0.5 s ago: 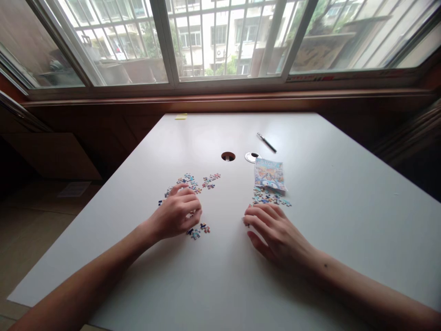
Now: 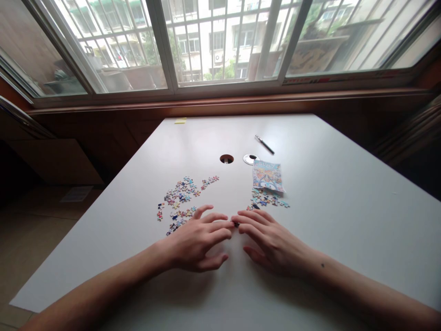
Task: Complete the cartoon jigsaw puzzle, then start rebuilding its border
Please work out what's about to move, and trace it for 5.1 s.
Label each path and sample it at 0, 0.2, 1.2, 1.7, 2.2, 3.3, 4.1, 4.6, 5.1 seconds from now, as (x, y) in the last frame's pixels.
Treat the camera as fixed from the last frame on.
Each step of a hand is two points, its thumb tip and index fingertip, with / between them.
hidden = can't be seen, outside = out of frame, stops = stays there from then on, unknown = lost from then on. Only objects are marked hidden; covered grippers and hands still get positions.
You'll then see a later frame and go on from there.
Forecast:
pink patterned puzzle piece: (205, 185) (205, 185) (212, 193) (216, 197) (231, 212) (238, 217) stops
left hand: (224, 253)/(230, 240) (215, 227)/(217, 228) (204, 199)/(209, 202) (207, 205)/(216, 204) (202, 194)/(210, 188) (188, 206)/(199, 203) (182, 203)/(198, 197) (195, 205)/(201, 205) (181, 196)/(184, 197)

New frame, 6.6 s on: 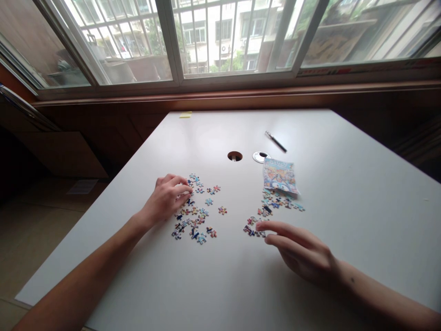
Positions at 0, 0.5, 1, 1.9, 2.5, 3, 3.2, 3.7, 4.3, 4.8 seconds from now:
multicolored puzzle piece: hidden (183, 191) (231, 255) hidden hidden hidden hidden hidden hidden hidden
navy and white puzzle piece: hidden hidden (164, 203) (163, 200) (219, 253) (223, 250) (224, 251) (226, 248) (237, 244) hidden
purple and red puzzle piece: hidden hidden hidden hidden hidden hidden hidden hidden (172, 196) (231, 265)
left hand: (190, 194)/(193, 194) (188, 194)/(188, 194) (236, 253)/(231, 253) (164, 201)/(163, 201) (220, 248)/(222, 254) (185, 200)/(187, 203) (175, 200)/(179, 202) (178, 201)/(179, 203) (175, 202)/(176, 201) (232, 260)/(232, 262)
right hand: (281, 244)/(268, 245) (273, 243)/(262, 246) (269, 263)/(249, 257) (265, 241)/(251, 232) (267, 263)/(251, 257) (263, 284)/(235, 254) (261, 280)/(235, 250) (260, 284)/(234, 252) (262, 274)/(239, 253) (262, 270)/(243, 250)

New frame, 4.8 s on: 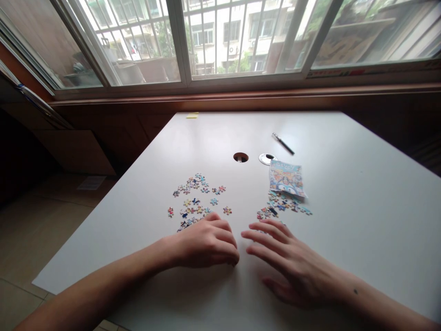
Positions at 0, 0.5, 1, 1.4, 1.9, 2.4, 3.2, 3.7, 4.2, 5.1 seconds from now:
purple and red puzzle piece: (235, 264) (243, 236) (248, 230) (248, 230) (248, 230) (248, 230) hidden hidden hidden hidden
dark blue-gray puzzle piece: (176, 193) (179, 197) (182, 200) (228, 259) (225, 253) (225, 253) hidden hidden hidden hidden
multicolored puzzle piece: hidden hidden hidden hidden (186, 194) (210, 214) (242, 240) hidden hidden hidden
multicolored puzzle piece: hidden hidden hidden hidden hidden hidden (183, 188) (181, 190) (229, 229) hidden
left hand: (236, 260)/(236, 262) (182, 194)/(180, 194) (183, 202)/(181, 204) (228, 250)/(227, 253) (186, 197)/(186, 197) (209, 209)/(210, 212) (181, 180)/(186, 181) (184, 191)/(182, 193) (220, 224)/(222, 226) (186, 190)/(188, 189)
right hand: (267, 271)/(247, 250) (266, 265)/(244, 244) (265, 255)/(250, 240) (265, 257)/(249, 242) (265, 256)/(250, 242) (265, 258)/(250, 243) (265, 268)/(243, 249) (273, 248)/(262, 240) (276, 254)/(265, 250) (271, 248)/(259, 241)

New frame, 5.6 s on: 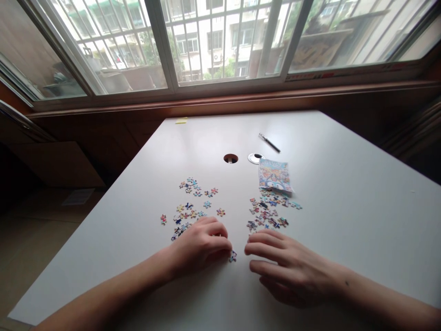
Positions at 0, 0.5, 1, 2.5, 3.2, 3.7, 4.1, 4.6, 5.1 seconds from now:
left hand: (231, 251)/(232, 254) (182, 194)/(183, 195) (174, 196)/(176, 194) (199, 205)/(208, 201) (186, 196)/(193, 198) (185, 191)/(188, 190) (182, 195)/(182, 196) (177, 194)/(179, 196) (173, 191)/(173, 192)
right hand: (265, 275)/(254, 274) (262, 246)/(252, 240) (262, 244)/(253, 241) (259, 248)/(251, 242) stops

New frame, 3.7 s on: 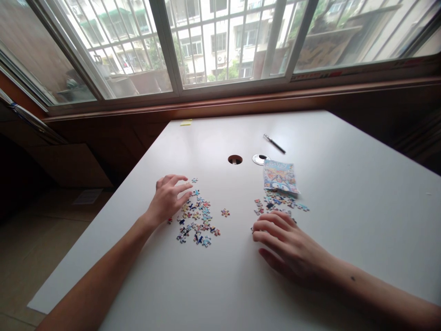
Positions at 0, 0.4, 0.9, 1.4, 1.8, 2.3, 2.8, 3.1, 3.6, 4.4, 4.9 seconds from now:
light blue puzzle piece: (195, 179) (195, 179) (195, 179) (195, 179) (195, 179) (195, 179) (186, 179) (181, 178) stops
turquoise puzzle piece: hidden hidden (183, 193) (181, 193) (174, 192) hidden hidden hidden hidden (169, 192) (169, 192)
blue and lilac puzzle piece: hidden hidden hidden hidden hidden hidden hidden hidden hidden (181, 246) (201, 270)
left hand: (190, 192)/(193, 191) (188, 196)/(187, 196) (183, 194)/(184, 196) (179, 191)/(179, 193) (176, 192)/(177, 191) (179, 191)/(190, 180) (180, 189)/(188, 184) (174, 185)/(182, 187) (173, 195)/(180, 198) (175, 235)/(175, 237) (175, 245)/(182, 250)
right hand: (265, 249)/(257, 244) (265, 248)/(257, 244) (265, 249)/(257, 245) (265, 249)/(257, 244) (265, 249)/(257, 245) (265, 248)/(257, 245) (265, 246)/(256, 239) (251, 243)/(236, 224) (226, 258)/(209, 235) (228, 264)/(212, 253) (224, 327)/(215, 313)

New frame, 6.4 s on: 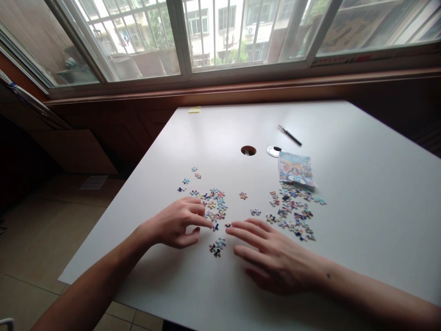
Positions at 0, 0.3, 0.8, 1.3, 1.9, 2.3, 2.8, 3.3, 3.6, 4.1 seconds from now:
red puzzle piece: hidden hidden hidden hidden hidden (184, 207) (195, 221) (195, 221) (195, 221) hidden
royal blue puzzle piece: (216, 226) (214, 239) (214, 244) stops
yellow puzzle piece: hidden hidden hidden (207, 223) (197, 232) stops
left hand: (198, 232)/(214, 236) (200, 233)/(215, 234) (195, 220)/(208, 222) (196, 220)/(208, 221) (181, 213)/(194, 220) (172, 201)/(183, 208) (185, 213)/(202, 214) (188, 210)/(202, 206) (190, 213)/(206, 207) (196, 210)/(212, 195)
right hand: (249, 269)/(235, 257) (250, 276)/(234, 262) (248, 263)/(230, 241) (248, 256)/(235, 237) (248, 256)/(236, 244) stops

